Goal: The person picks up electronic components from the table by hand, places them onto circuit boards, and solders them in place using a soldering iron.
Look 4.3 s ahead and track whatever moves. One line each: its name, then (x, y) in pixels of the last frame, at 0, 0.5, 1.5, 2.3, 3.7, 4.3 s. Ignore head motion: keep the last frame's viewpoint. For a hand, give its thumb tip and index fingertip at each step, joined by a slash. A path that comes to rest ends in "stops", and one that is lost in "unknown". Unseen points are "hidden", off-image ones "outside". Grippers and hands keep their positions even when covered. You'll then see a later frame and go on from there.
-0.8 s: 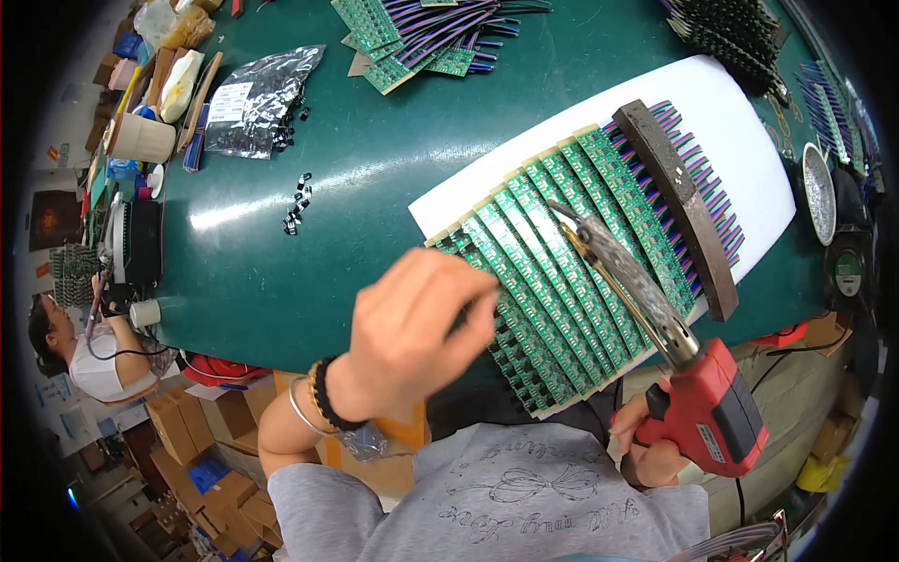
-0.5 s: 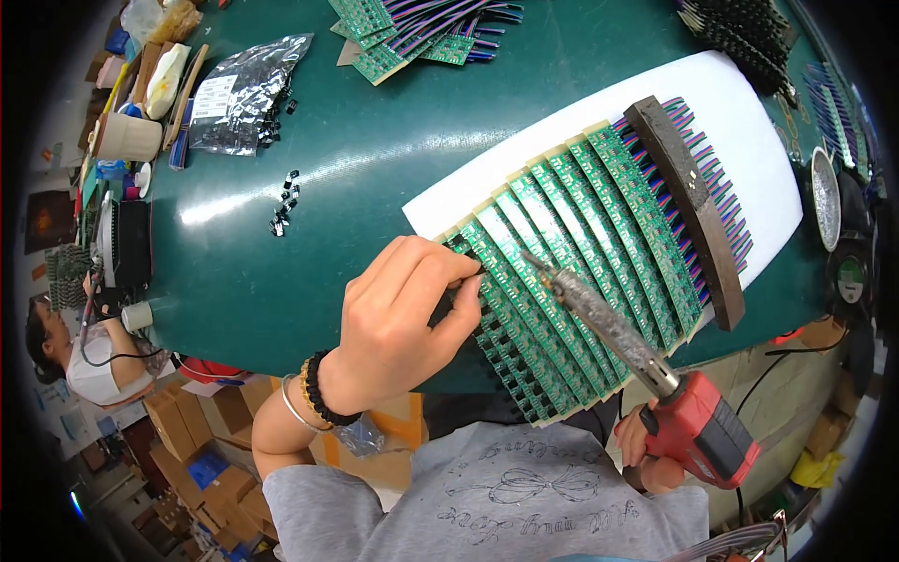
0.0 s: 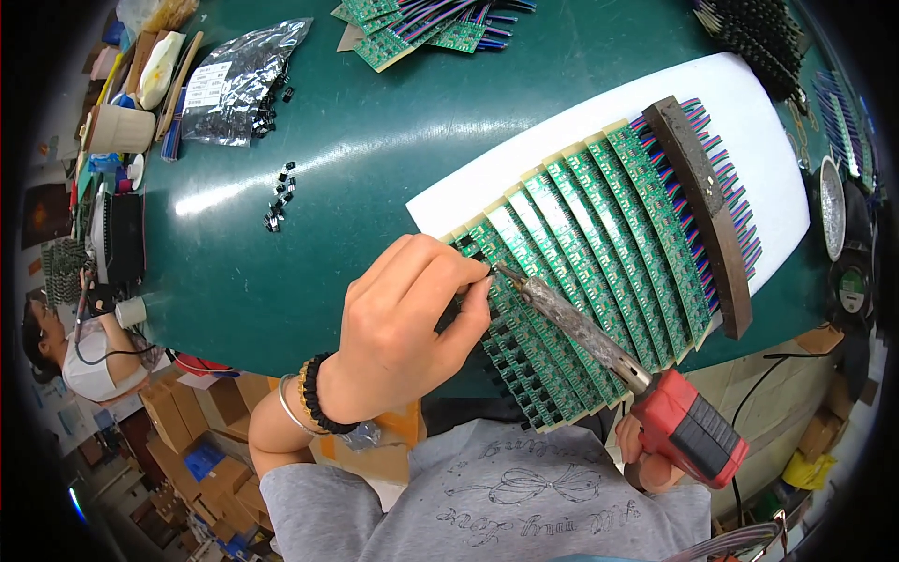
red soldering gun: (656, 393) (656, 391) (840, 405) (826, 355) (664, 334) (667, 402)
small black electronic component: (492, 273) (492, 270) (454, 262) hidden hidden hidden
left hand: (473, 287)/(471, 278) (471, 283)/(473, 276) (430, 274)/(434, 271) (294, 166)/(290, 154) (541, 435)/(567, 420) (475, 293)/(482, 287)
right hand: (630, 476)/(634, 432) (631, 478)/(632, 441) (804, 420)/(818, 368) (794, 402)/(800, 353) (594, 433)/(596, 419) (628, 481)/(628, 458)

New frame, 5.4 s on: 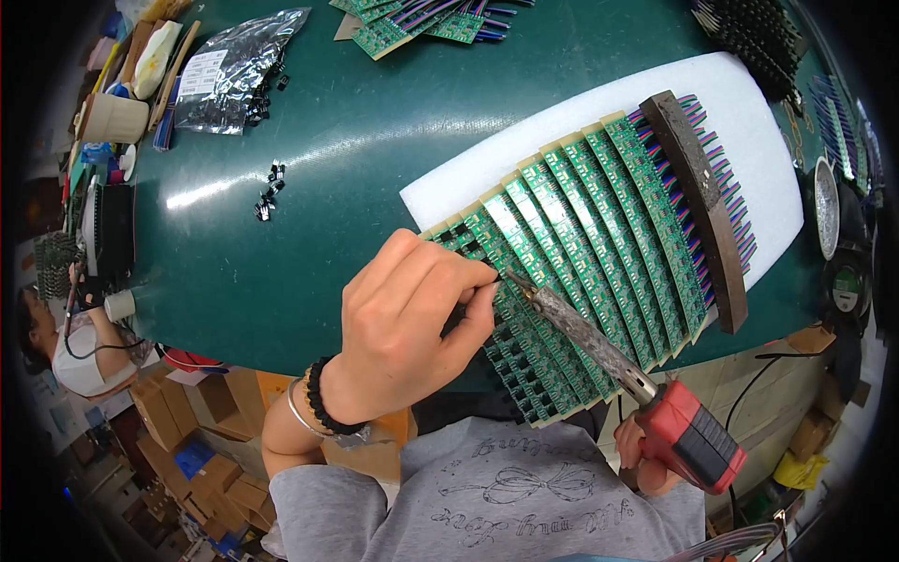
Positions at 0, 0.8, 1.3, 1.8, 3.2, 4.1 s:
red soldering gun: (660, 402) (661, 409) (689, 396) (750, 379) (695, 349) (674, 410)
left hand: (475, 284)/(478, 281) (476, 282)/(481, 282) (473, 279)/(475, 278) (291, 185)/(280, 175) (567, 455)/(603, 427) (480, 297)/(487, 293)
right hand: (646, 476)/(631, 457) (655, 474)/(633, 457) (656, 504)/(645, 401) (707, 472)/(718, 361) (593, 431)/(645, 359) (667, 506)/(632, 432)

